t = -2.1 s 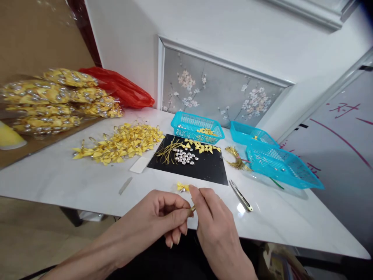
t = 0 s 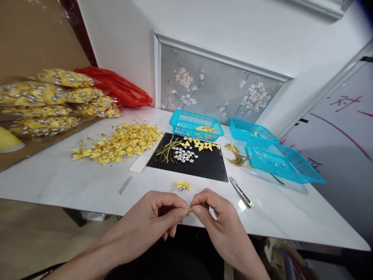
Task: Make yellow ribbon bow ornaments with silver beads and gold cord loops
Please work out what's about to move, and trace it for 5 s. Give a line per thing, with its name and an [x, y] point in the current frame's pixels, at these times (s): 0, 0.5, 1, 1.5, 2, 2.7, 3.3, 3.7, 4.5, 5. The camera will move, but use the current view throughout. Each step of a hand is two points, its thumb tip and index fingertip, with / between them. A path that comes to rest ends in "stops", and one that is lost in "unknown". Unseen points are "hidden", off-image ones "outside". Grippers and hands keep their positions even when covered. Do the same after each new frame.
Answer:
yellow ribbon bow with silver bead: [183, 187] [183, 187] [183, 186] [190, 188] [193, 189] [191, 198] [190, 201] [190, 201] [187, 205] [188, 210]
gold cord loop: [189, 210] [187, 212] [192, 203] [203, 193] [192, 204] [193, 209] [193, 208] hidden hidden hidden
left hand: [191, 208]/[190, 226] [190, 210]/[187, 229] [182, 176]/[184, 180] [190, 185]/[189, 194] [194, 188]/[194, 186] [191, 199]/[199, 201] [191, 203]/[193, 209] [190, 201]/[195, 208] [189, 206]/[195, 212] [188, 205]/[190, 216]
right hand: [194, 205]/[190, 213] [192, 208]/[190, 216] [198, 200]/[201, 211] [210, 192]/[209, 202] [202, 201]/[200, 212] [205, 202]/[196, 208] [203, 206]/[193, 209] [205, 203]/[194, 211] [202, 200]/[193, 209] [202, 203]/[195, 213]

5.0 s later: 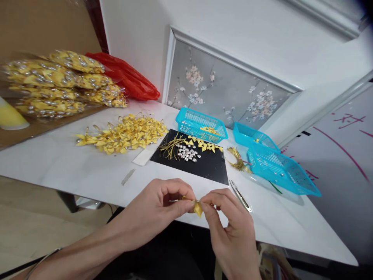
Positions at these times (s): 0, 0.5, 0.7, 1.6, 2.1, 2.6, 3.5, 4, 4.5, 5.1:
yellow ribbon bow with silver bead: [196, 206] [197, 206] [195, 205] [195, 202] [194, 199] [194, 196] [192, 191] [192, 199] [193, 184] [198, 188]
gold cord loop: hidden hidden [191, 210] hidden hidden [196, 206] [193, 200] [191, 203] [193, 193] [195, 202]
sewing needle with yellow thread: hidden hidden hidden hidden hidden hidden [233, 177] [327, 107] [252, 160] [202, 195]
left hand: [195, 202]/[196, 213] [192, 200]/[195, 212] [191, 197]/[192, 211] [191, 194]/[195, 210] [192, 203]/[196, 206] [193, 197]/[195, 198] [190, 190]/[182, 188] [186, 196]/[187, 199] [191, 182]/[182, 182] [196, 186]/[179, 185]
right hand: [208, 201]/[201, 210] [209, 201]/[200, 207] [204, 203]/[195, 200] [206, 201]/[198, 209] [206, 200]/[199, 210] [207, 203]/[196, 205] [246, 185]/[235, 176] [323, 116]/[330, 83] [100, 245]/[106, 254] [211, 203]/[201, 197]

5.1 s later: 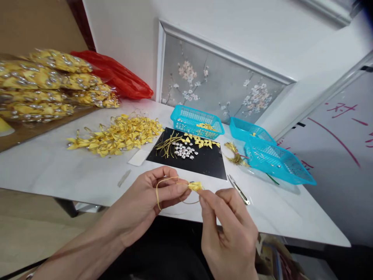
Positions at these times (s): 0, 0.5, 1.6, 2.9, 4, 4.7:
yellow ribbon bow with silver bead: [194, 186] [194, 187] [193, 188] [191, 191] [187, 191] [188, 188]
left hand: [191, 184]/[175, 185] [190, 186]/[177, 183] [190, 190]/[180, 182] [189, 193]/[179, 194] [187, 192]/[179, 192] [185, 185]/[174, 190]
right hand: [207, 200]/[197, 194] [210, 198]/[198, 193] [202, 194]/[193, 197] [204, 193]/[196, 194] [198, 191]/[189, 197] [203, 194]/[196, 193]

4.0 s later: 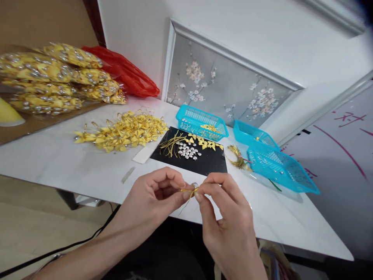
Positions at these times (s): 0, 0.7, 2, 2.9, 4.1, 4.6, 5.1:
left hand: [194, 192]/[185, 191] [192, 185]/[180, 188] [194, 191]/[192, 193] [191, 190]/[192, 194] [192, 198]/[193, 193] [191, 189]/[187, 192] [191, 187]/[182, 188]
right hand: [205, 191]/[195, 197] [209, 195]/[203, 194] [203, 189]/[195, 194] [201, 192]/[192, 191] [203, 191]/[194, 198] [209, 191]/[200, 190] [210, 193]/[198, 193]

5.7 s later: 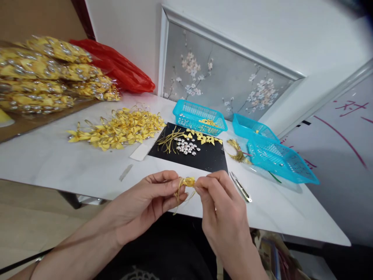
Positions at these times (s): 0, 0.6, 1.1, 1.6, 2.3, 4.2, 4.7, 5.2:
yellow ribbon bow with silver bead: [188, 182] [186, 183] [186, 184] [184, 185] [185, 188] [181, 160] [188, 172] [192, 194]
gold cord loop: [188, 196] [186, 196] [185, 197] [182, 198] hidden [183, 171] [188, 185] [191, 211]
sewing needle with yellow thread: [194, 186] [191, 187] [192, 186] [189, 190] hidden hidden hidden [252, 170]
left hand: [184, 186]/[178, 179] [184, 188]/[176, 181] [183, 190]/[175, 180] [180, 192]/[172, 181] [184, 192]/[176, 187] [179, 164]/[174, 167] [186, 173]/[180, 176] [194, 190]/[186, 193]
right hand: [205, 188]/[193, 189] [204, 192]/[188, 187] [203, 189]/[192, 192] [199, 188]/[189, 192] [195, 189]/[190, 197] unknown

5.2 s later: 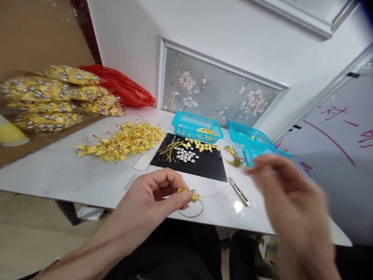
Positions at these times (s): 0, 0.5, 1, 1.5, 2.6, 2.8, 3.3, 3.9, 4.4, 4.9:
yellow ribbon bow with silver bead: [192, 196] [193, 191] [191, 190] [194, 189] [188, 190] [188, 190] [189, 190] [188, 194] stops
gold cord loop: [192, 211] [189, 204] [192, 203] [193, 200] [186, 202] [185, 201] [185, 201] [184, 203] [184, 202] hidden
sewing needle with yellow thread: [242, 173] hidden hidden hidden [189, 194] [190, 195] [191, 196] [189, 198] hidden hidden
left hand: [194, 193]/[187, 195] [192, 189]/[190, 190] [192, 188]/[194, 186] [192, 190]/[192, 182] [186, 192]/[187, 189] [186, 191]/[186, 188] [188, 192]/[188, 188] [187, 193]/[188, 190] [188, 194]/[188, 190] [188, 196]/[188, 194]
right hand: [265, 171]/[260, 165] [195, 193]/[197, 197] [196, 192]/[198, 199] [206, 188]/[202, 188] [203, 202]/[189, 198] [199, 203]/[190, 197] [199, 204]/[190, 197] [197, 202]/[187, 200] stops

